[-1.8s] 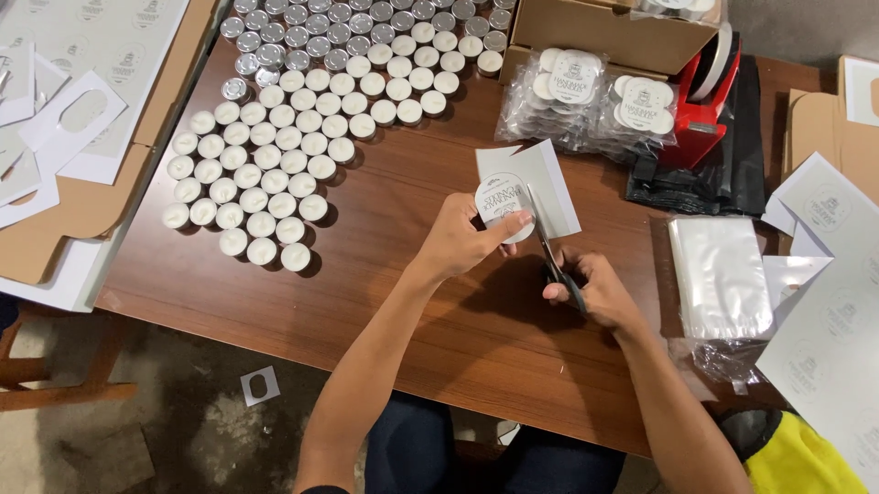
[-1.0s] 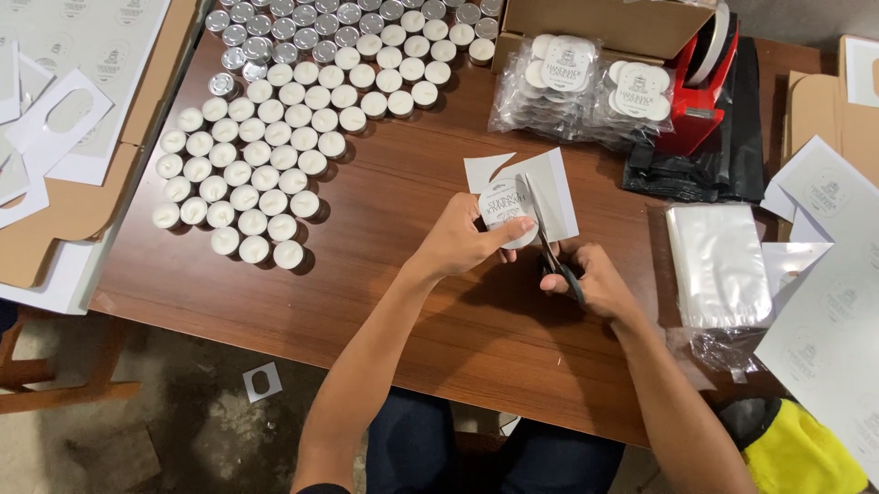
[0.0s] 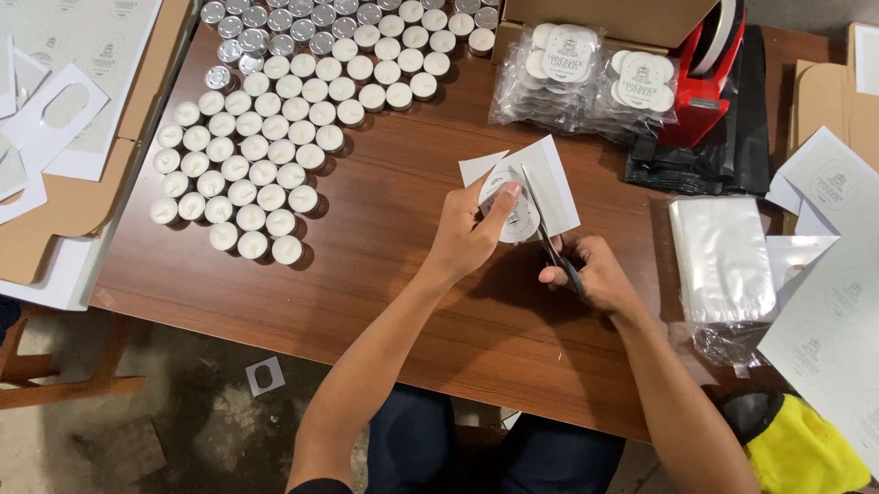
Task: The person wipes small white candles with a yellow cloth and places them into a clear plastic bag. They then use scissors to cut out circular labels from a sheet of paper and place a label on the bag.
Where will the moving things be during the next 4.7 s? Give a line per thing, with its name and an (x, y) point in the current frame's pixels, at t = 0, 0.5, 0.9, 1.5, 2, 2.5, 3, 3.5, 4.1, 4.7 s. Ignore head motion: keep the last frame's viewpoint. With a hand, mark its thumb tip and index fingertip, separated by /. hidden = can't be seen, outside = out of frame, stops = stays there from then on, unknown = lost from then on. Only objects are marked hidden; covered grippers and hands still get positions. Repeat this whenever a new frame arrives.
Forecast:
black-handled scissors: (548, 243) (550, 243) (551, 243) (567, 227) (546, 239) stops
round printed label: (510, 206) (514, 212) (516, 211) (520, 207) (505, 215) (506, 219) (506, 219) (507, 220) (500, 222) (499, 223)
white paper offcut: (544, 180) (547, 186) (550, 185) (503, 203) stops
left hand: (514, 186)/(520, 211) (522, 193)/(528, 214) (523, 194)/(528, 214) (525, 194)/(525, 210) (533, 209)/(533, 219) (523, 213)/(523, 219) stops
right hand: (535, 277)/(551, 274) (535, 271)/(549, 272) (532, 272)/(547, 273) (543, 252)/(565, 258) (536, 274)/(552, 266) (533, 280)/(548, 270) stops

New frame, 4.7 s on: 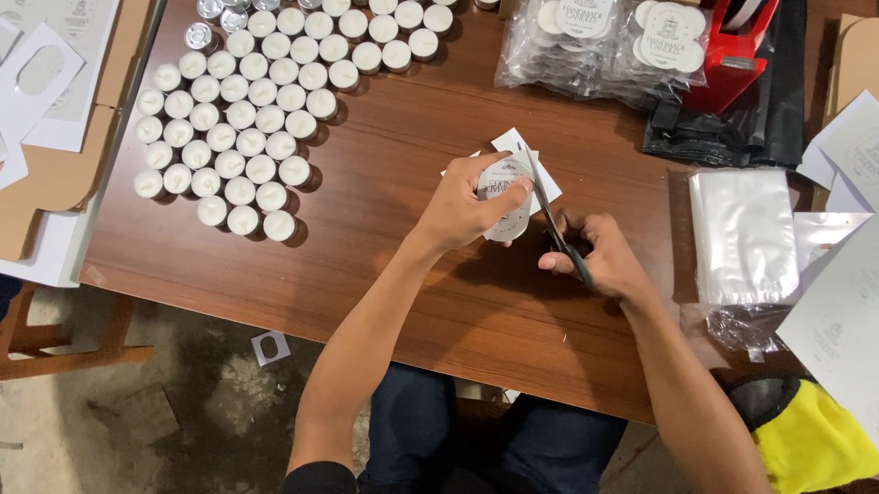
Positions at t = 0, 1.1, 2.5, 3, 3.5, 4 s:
left hand: (529, 190)/(532, 198) (517, 198)/(513, 203) (534, 182)/(528, 199) (531, 191)/(524, 207) (524, 200)/(516, 211) (516, 210)/(507, 219)

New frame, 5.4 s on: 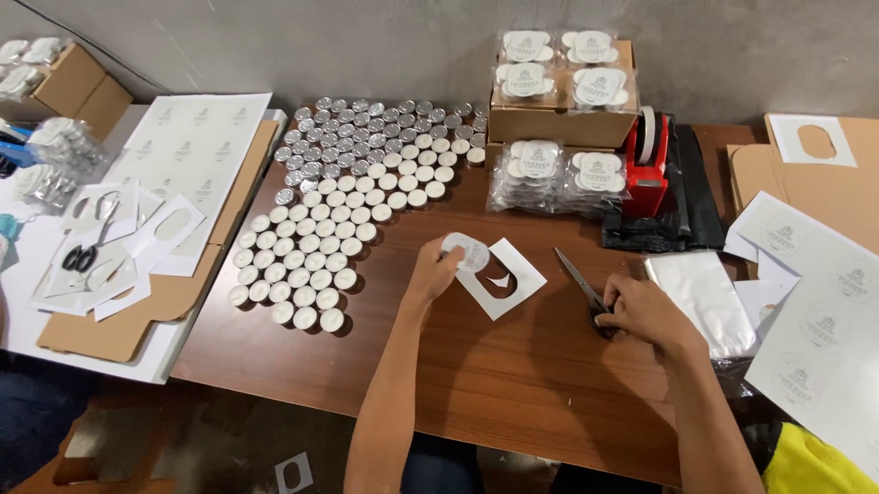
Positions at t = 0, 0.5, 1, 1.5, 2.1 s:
round printed label: (466, 252) (451, 254) (455, 254) (463, 257) (500, 245)
white paper offcut: (500, 279) (495, 278) (517, 272) (783, 199) (820, 255)
left hand: (460, 251)/(463, 258) (446, 250)/(432, 246) (444, 246)/(435, 237) (466, 259)/(452, 249) (496, 254)/(503, 239)
right hand: (596, 322)/(612, 305) (496, 294)/(486, 269) (520, 288)/(525, 288) (751, 220)/(755, 226) (803, 426)/(844, 427)

